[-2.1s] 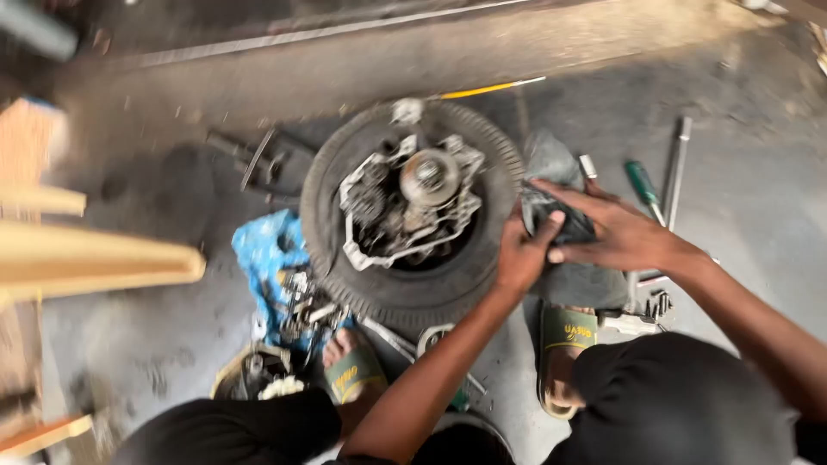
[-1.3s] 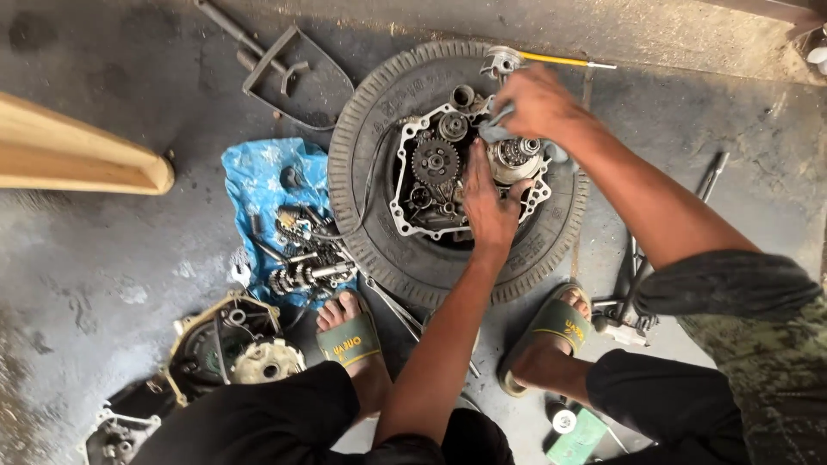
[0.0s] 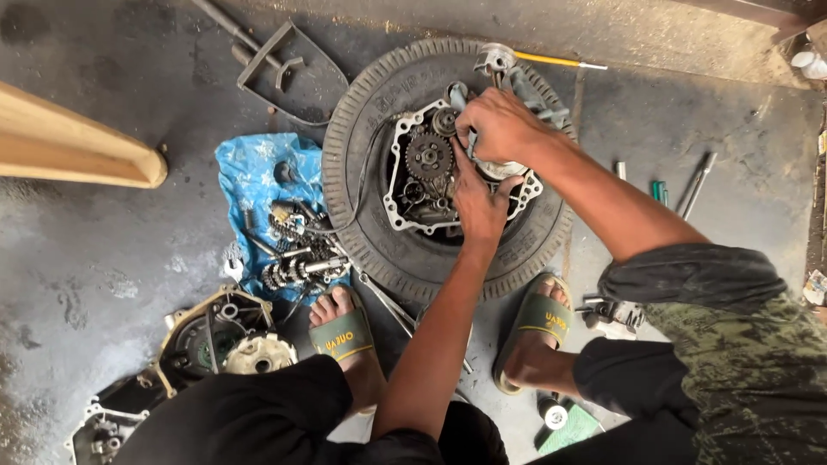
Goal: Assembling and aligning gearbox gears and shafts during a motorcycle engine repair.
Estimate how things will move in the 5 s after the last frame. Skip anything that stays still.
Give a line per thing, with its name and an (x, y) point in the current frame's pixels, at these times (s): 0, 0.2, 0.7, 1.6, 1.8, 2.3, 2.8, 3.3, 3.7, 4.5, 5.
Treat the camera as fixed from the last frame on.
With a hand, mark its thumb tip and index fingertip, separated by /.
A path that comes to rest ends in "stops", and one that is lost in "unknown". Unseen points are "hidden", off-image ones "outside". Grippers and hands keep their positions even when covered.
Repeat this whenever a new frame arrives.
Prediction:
grey cloth rag: (532, 103) (532, 106) (594, 175) (541, 189) (535, 180) (539, 184) (536, 182) (531, 180) (523, 190) (500, 106) (498, 97)
left hand: (526, 176)/(450, 140) (521, 174)/(464, 143) (516, 182)/(490, 137) (484, 192)/(486, 138) (482, 190)/(481, 138) (483, 188)/(485, 141) (481, 186)/(482, 136) (483, 184)/(485, 137) (523, 211)/(510, 177) (500, 171)/(522, 107) (498, 180)/(517, 104)
right hand: (493, 145)/(471, 142) (502, 161)/(482, 161) (646, 151)/(642, 134) (527, 205)/(527, 178) (517, 200)/(513, 173) (516, 200)/(515, 173) (519, 205)/(521, 174) (513, 190)/(513, 166) (524, 185)/(526, 175) (548, 179)/(546, 171) (544, 169)/(552, 149)

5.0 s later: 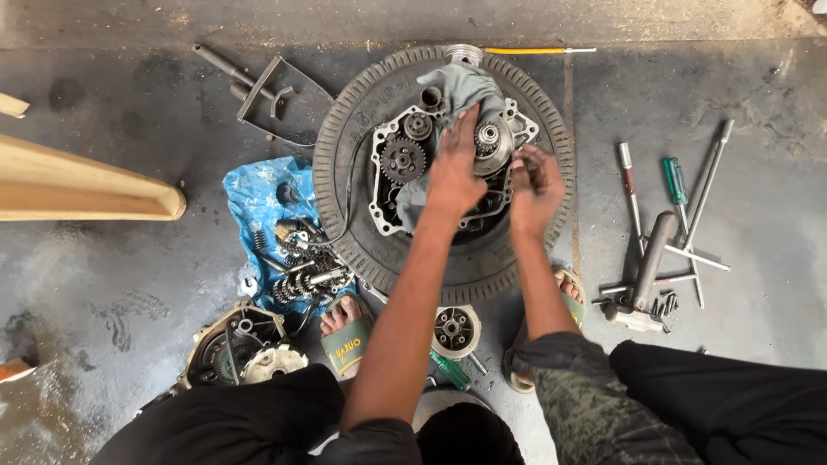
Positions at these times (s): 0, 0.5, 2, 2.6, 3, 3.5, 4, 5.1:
grey cloth rag: (459, 101) (456, 95) (497, 167) (495, 170) (463, 143) (483, 142) (512, 122) (491, 112)
left hand: (472, 181)/(478, 105) (488, 165)/(465, 95) (476, 181)/(444, 143) (478, 184)/(440, 153) (472, 184)/(431, 143) (471, 191)/(434, 145) (450, 191)/(431, 161) (463, 195)/(430, 145)
right hand: (516, 166)/(521, 145) (517, 173)/(520, 144) (525, 133)/(523, 110) (446, 159)/(449, 143) (460, 136)/(453, 129) (462, 142)/(450, 141) (448, 140)/(455, 131) (477, 181)/(467, 170)

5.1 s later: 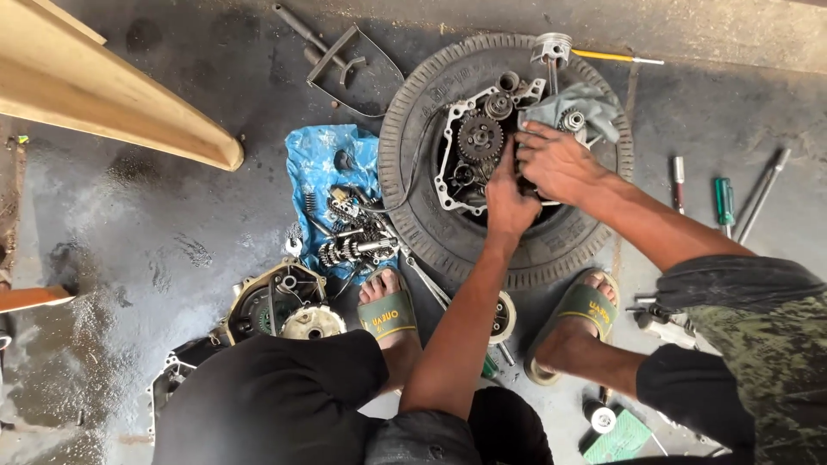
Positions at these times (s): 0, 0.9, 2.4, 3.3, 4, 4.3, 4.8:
grey cloth rag: (571, 114) (617, 196) hidden hidden (527, 283) stops
gearbox shaft and gear cluster: (350, 248) (350, 248) (350, 248) (350, 248) (350, 248) (350, 248) (364, 280)
left hand: (531, 188)/(507, 137) (600, 193)/(615, 175) (576, 241)/(587, 238) (534, 209)/(537, 161) (414, 230)/(422, 231) (334, 229)/(330, 221) (372, 280)/(335, 267)
right hand: (545, 178)/(536, 166) (644, 183)/(647, 180) (607, 142)/(599, 110) (542, 179)/(548, 172) (509, 224)/(520, 223) (438, 247)/(443, 240) (393, 297)/(392, 288)

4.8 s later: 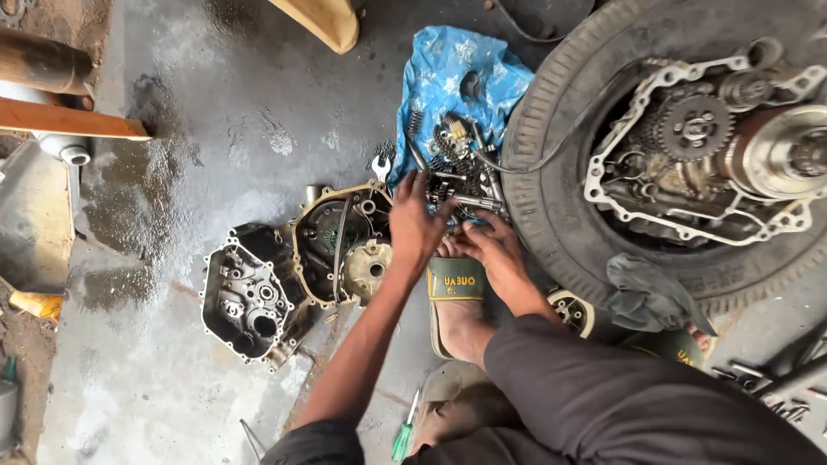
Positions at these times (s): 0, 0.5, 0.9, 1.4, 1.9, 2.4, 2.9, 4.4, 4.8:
left hand: (454, 200)/(419, 169) (472, 217)/(444, 163) (459, 217)/(453, 168) (453, 215)/(449, 176) (455, 203)/(451, 177) (453, 209)/(447, 173) (443, 185)/(451, 172) unknown
right hand: (469, 225)/(471, 213) (492, 209)/(486, 214) (484, 212)/(476, 215) (469, 215)/(465, 213) (449, 222)/(453, 201) (476, 245)/(485, 213) (493, 217)/(493, 194) (812, 241)/(814, 195) (700, 310)/(784, 233)

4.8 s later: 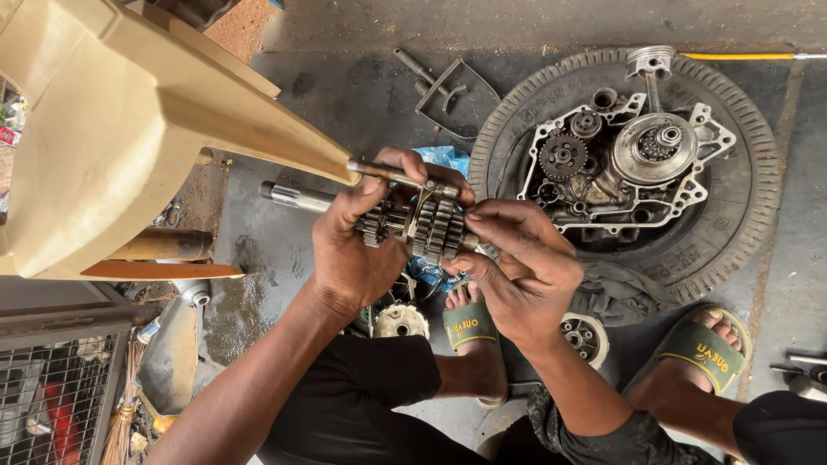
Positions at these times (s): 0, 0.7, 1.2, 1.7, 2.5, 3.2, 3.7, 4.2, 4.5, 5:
gearbox shaft and gear cluster: (413, 222) (431, 215) (435, 210) (440, 217) (432, 224) (467, 230) (473, 226) (480, 228) (480, 230) (485, 219)
left hand: (377, 182)/(418, 175) (402, 173)/(434, 169) (409, 174)/(439, 167) (419, 176)/(449, 174) (408, 179)/(444, 182) (433, 180)/(471, 181) (438, 176)/(475, 179) (444, 180)/(484, 180) (453, 194)/(488, 187) (489, 195)/(515, 192)
right hand: (459, 257)/(470, 218) (466, 247)/(484, 210) (540, 192)/(532, 180) (575, 189)/(582, 197) (576, 190)/(574, 180) (533, 265)/(539, 249) (522, 266)/(554, 227) (518, 266)/(539, 234) (512, 278)/(537, 229) (504, 255)/(532, 215)

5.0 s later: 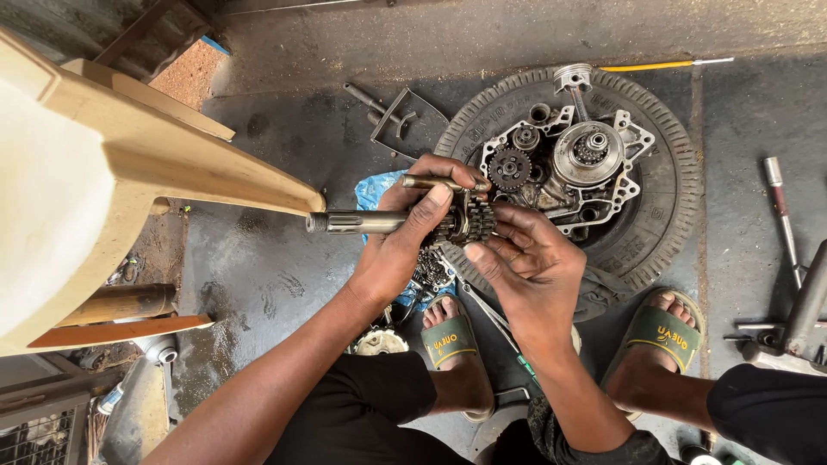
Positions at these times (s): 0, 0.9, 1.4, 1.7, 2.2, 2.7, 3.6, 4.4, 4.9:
gearbox shaft and gear cluster: (446, 217) (476, 226) (478, 224) (484, 228) (502, 223) (540, 203) (546, 201) (535, 204) (524, 205)
left hand: (443, 191)/(468, 189) (517, 264)/(504, 196) (510, 259)/(508, 197) (499, 258)/(507, 215) (508, 250)/(520, 201) (529, 160)/(545, 148) (526, 191)/(528, 184) (522, 185)/(525, 183) (501, 225)/(536, 178)
right hand: (470, 250)/(490, 210) (509, 210)/(499, 189) (502, 205)/(495, 197) (480, 218)/(486, 206) (513, 210)/(519, 202) (544, 191)/(555, 184) (510, 202)/(523, 190) (515, 207)/(532, 185) (528, 193)/(540, 181)

